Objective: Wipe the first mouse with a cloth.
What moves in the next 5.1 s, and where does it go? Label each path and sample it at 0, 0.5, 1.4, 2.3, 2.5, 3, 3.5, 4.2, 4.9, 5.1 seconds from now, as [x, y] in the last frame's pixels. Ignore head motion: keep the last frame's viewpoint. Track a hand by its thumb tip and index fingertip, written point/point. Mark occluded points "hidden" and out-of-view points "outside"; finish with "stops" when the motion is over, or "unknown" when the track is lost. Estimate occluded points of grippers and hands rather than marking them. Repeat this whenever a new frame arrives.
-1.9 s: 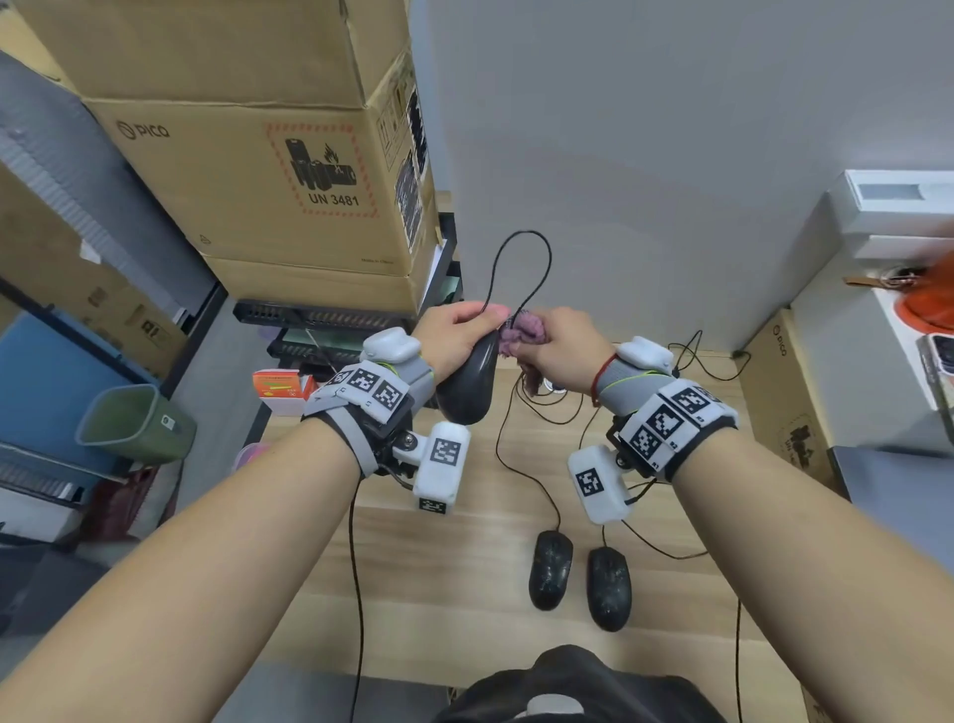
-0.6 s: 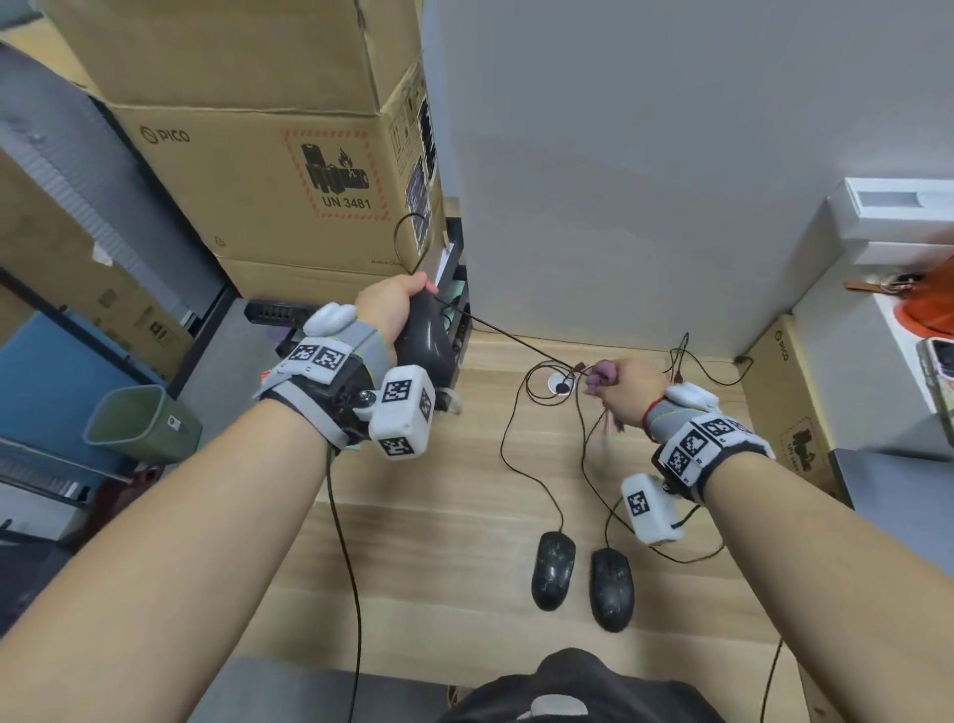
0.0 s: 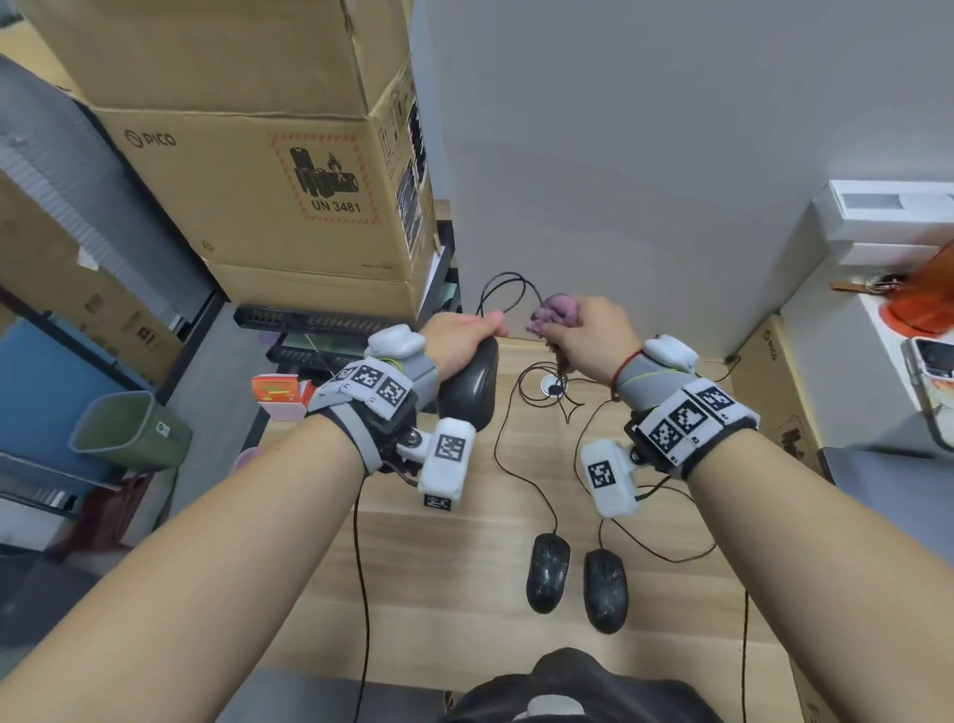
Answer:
black wired mouse: [470, 385] [473, 379] [469, 384] [476, 379] [437, 353] [446, 372] [478, 375] [437, 358] [485, 383] [486, 383]
small purple cloth: [555, 313] [514, 336] [551, 315] [520, 347] [550, 363] [569, 328] [516, 326] [584, 347] [528, 318] [524, 328]
left hand: [501, 314]/[509, 333] [498, 301]/[504, 324] [498, 311]/[497, 324] [484, 320]/[489, 333] [431, 300]/[439, 308] [475, 293]/[462, 326] [495, 299]/[492, 324] [444, 293]/[447, 307] [508, 302]/[508, 317] [507, 307]/[505, 325]
right hand: [544, 325]/[545, 331] [507, 349]/[517, 355] [538, 325]/[535, 327] [514, 361]/[516, 365] [545, 379]/[540, 376] [558, 338]/[560, 341] [509, 342]/[521, 345] [571, 356]/[571, 355] [520, 335]/[539, 341] [517, 345]/[535, 349]

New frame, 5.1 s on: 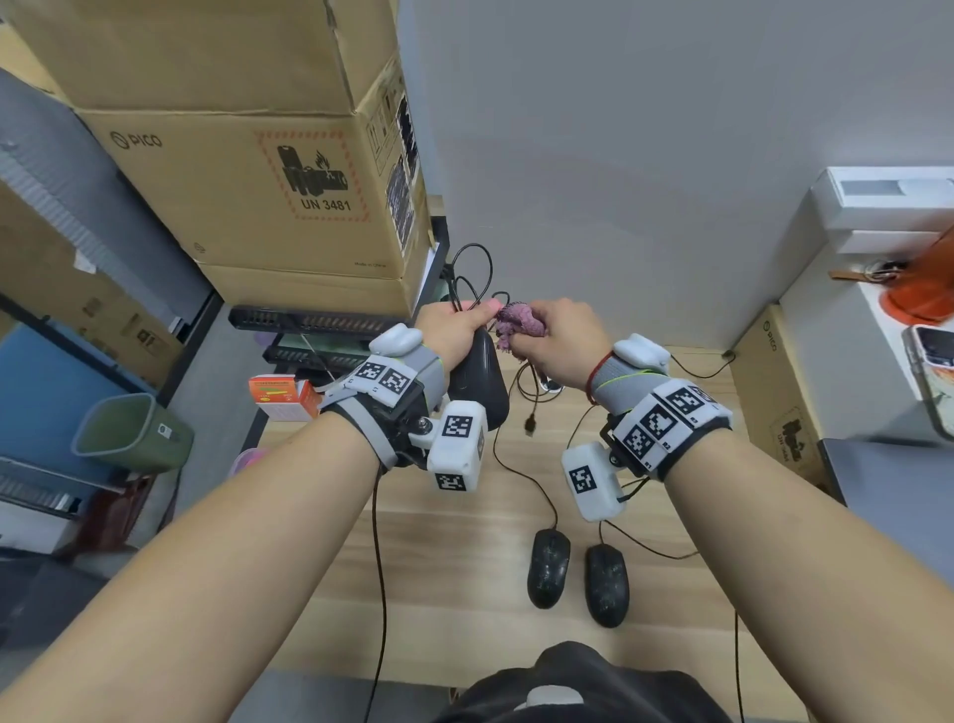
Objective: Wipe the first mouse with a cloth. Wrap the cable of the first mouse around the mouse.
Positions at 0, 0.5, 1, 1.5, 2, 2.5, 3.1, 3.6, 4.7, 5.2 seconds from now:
black wired mouse: [480, 380] [438, 348] [441, 354] [429, 382] [422, 431] [409, 472] [421, 445] [445, 385] [500, 314] [498, 281]
small purple cloth: [517, 323] [559, 369] [559, 366] [565, 374] [519, 405] [476, 456] [491, 493] stops
left hand: [499, 302]/[498, 321] [438, 276]/[445, 281] [434, 292]/[434, 302] [424, 321]/[416, 333] [429, 380]/[426, 387] [419, 428]/[413, 435] [433, 389]/[437, 400] [478, 311]/[466, 334] [537, 317]/[519, 294] [515, 313]/[515, 261]
right hand: [510, 341]/[529, 345] [552, 384]/[549, 385] [558, 374]/[553, 378] [564, 379]/[558, 390] [510, 403]/[527, 396] [479, 450]/[478, 450] [453, 377]/[449, 395] [511, 312]/[505, 305] [494, 342]/[500, 306] [540, 274]/[546, 263]

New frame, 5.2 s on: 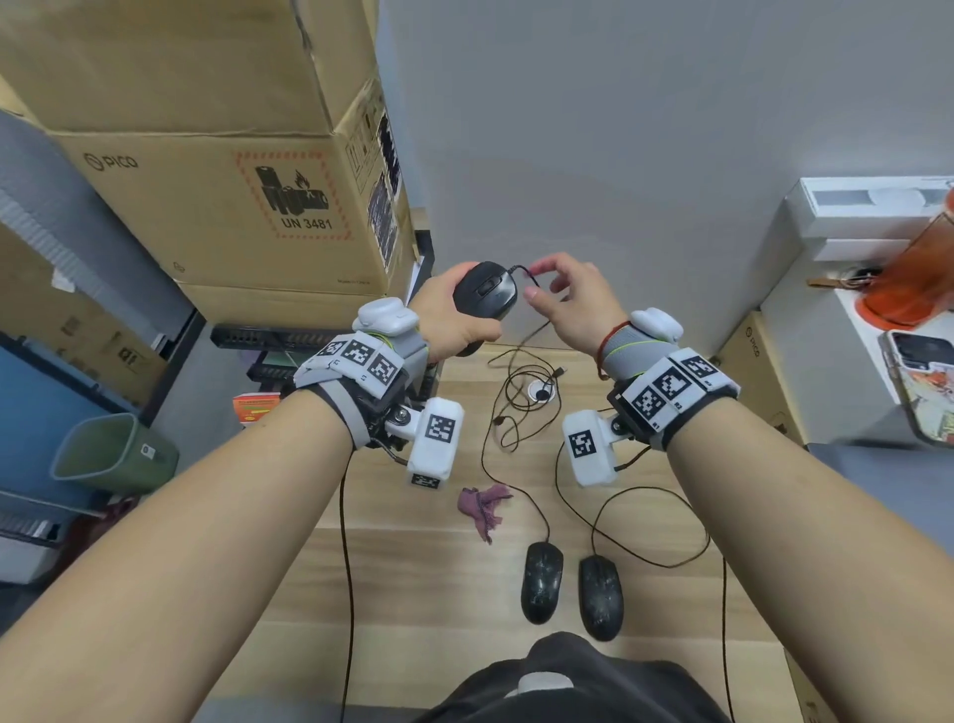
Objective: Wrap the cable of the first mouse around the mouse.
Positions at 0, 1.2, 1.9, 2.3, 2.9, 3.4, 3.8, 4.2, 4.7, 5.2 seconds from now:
black wired mouse: [483, 298] [456, 301] [502, 349] [509, 320] [465, 304] [499, 340] [507, 281] [449, 289] [503, 329] [473, 269]
left hand: [500, 330]/[499, 278] [481, 296]/[465, 288] [511, 380]/[486, 320] [512, 342]/[487, 280] [483, 314]/[445, 275] [505, 362]/[487, 303] [499, 297]/[471, 258] [466, 294]/[419, 269] [507, 342]/[478, 294] [477, 276]/[437, 259]
right hand: [525, 290]/[530, 278] [508, 291]/[524, 313] [491, 307]/[506, 306] [513, 301]/[517, 311] [472, 342]/[477, 367] [503, 272]/[523, 289] [519, 307]/[522, 324] [468, 320]/[473, 345] [509, 258]/[517, 273] [482, 315]/[472, 338]

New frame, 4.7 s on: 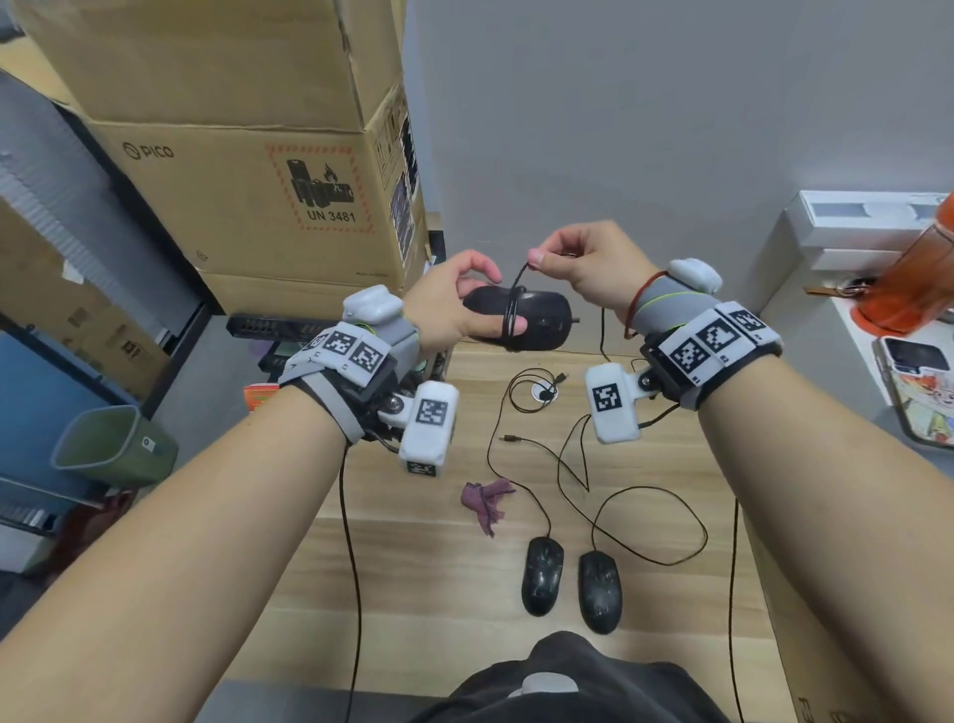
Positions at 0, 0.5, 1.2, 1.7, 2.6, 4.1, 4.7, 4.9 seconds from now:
black wired mouse: [519, 318] [491, 261] [519, 313] [498, 255] [537, 311] [518, 260] [470, 299] [472, 304]
left hand: [523, 328]/[495, 284] [494, 268]/[457, 250] [528, 326]/[498, 275] [507, 263]/[464, 239] [536, 324]/[515, 274] [522, 270]/[480, 236] [493, 299]/[482, 285] [487, 295]/[472, 287]
right hand: [525, 251]/[533, 267] [498, 305]/[486, 327] [515, 248]/[528, 270] [508, 292]/[510, 323] [530, 248]/[537, 274] [527, 296]/[525, 322] [497, 304]/[492, 300] [490, 300]/[491, 323]

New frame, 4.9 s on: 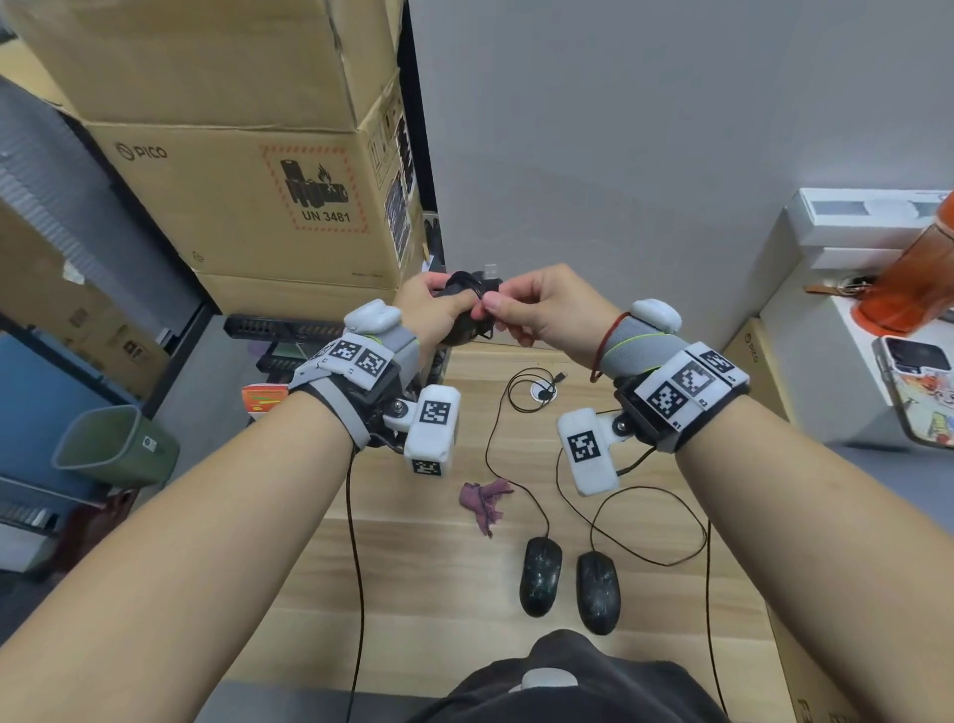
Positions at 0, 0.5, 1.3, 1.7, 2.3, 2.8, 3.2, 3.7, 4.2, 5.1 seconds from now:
black wired mouse: [467, 304] [484, 308] [497, 323] [520, 347] [529, 347] [496, 370] [492, 382] [477, 389] [462, 399] [465, 386]
small purple cloth: [484, 504] [484, 504] [484, 504] [484, 504] [484, 504] [484, 504] [484, 504] [484, 504] [476, 503] [500, 408]
left hand: [481, 295]/[467, 286] [475, 299]/[487, 280] [533, 355]/[507, 303] [541, 376]/[530, 323] [545, 364]/[534, 332] [483, 353]/[489, 358] [484, 364]/[480, 377] [484, 371]/[479, 386] [464, 378]/[457, 390] [472, 372]/[465, 384]
right hand: [484, 300]/[485, 324] [488, 312]/[494, 348] [509, 299]/[510, 310] [534, 293]/[540, 311] [544, 298]/[546, 329] [504, 345]/[504, 367] [496, 383]/[497, 374] [480, 382]/[479, 373] [477, 496]/[489, 503] [492, 397]/[497, 392]

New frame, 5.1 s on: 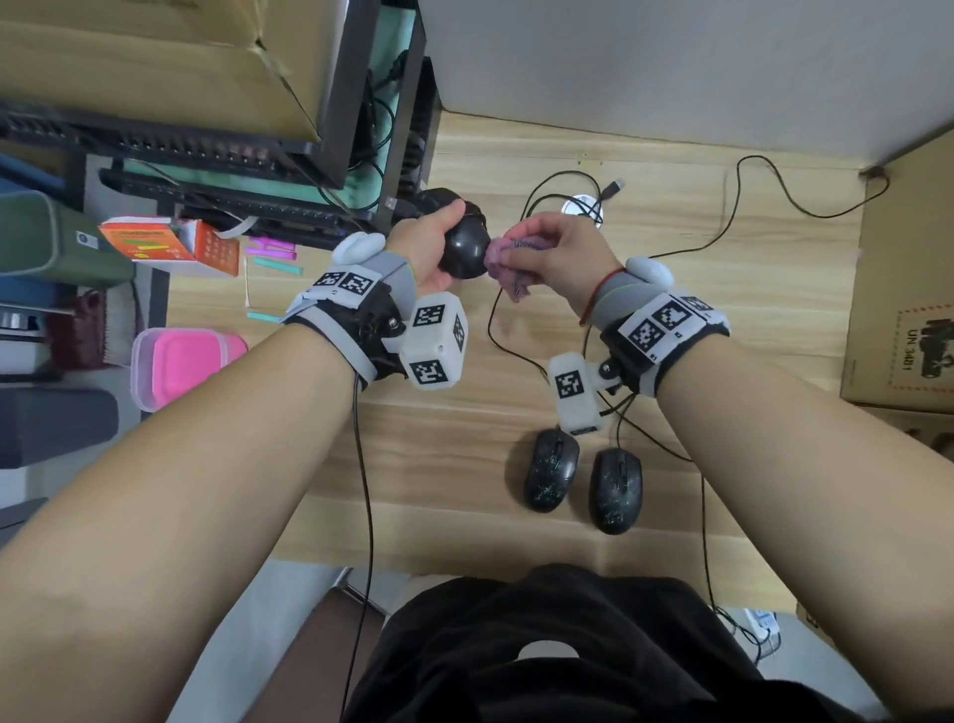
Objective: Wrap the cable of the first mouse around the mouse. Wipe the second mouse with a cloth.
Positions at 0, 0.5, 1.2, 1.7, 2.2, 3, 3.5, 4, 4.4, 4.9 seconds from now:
small purple cloth: [513, 264] [497, 315] [488, 435] [488, 435] [488, 435] [488, 435] [495, 432] [589, 414] [580, 426] [574, 406]
left hand: [467, 210]/[457, 223] [480, 206]/[469, 216] [474, 234]/[461, 232] [468, 270]/[464, 239] [468, 269]/[465, 245] [487, 378]/[474, 364] [501, 407]/[497, 418] [553, 426]/[533, 438] [584, 486]/[532, 445] [592, 469]/[532, 440]
right hand: [501, 260]/[509, 249] [474, 317]/[487, 307] [477, 252]/[482, 251] [472, 248]/[475, 242] [471, 240]/[487, 219] [506, 331]/[506, 333] [512, 400]/[511, 396] [588, 424]/[591, 424] [578, 436]/[593, 431] [577, 414]/[582, 408]

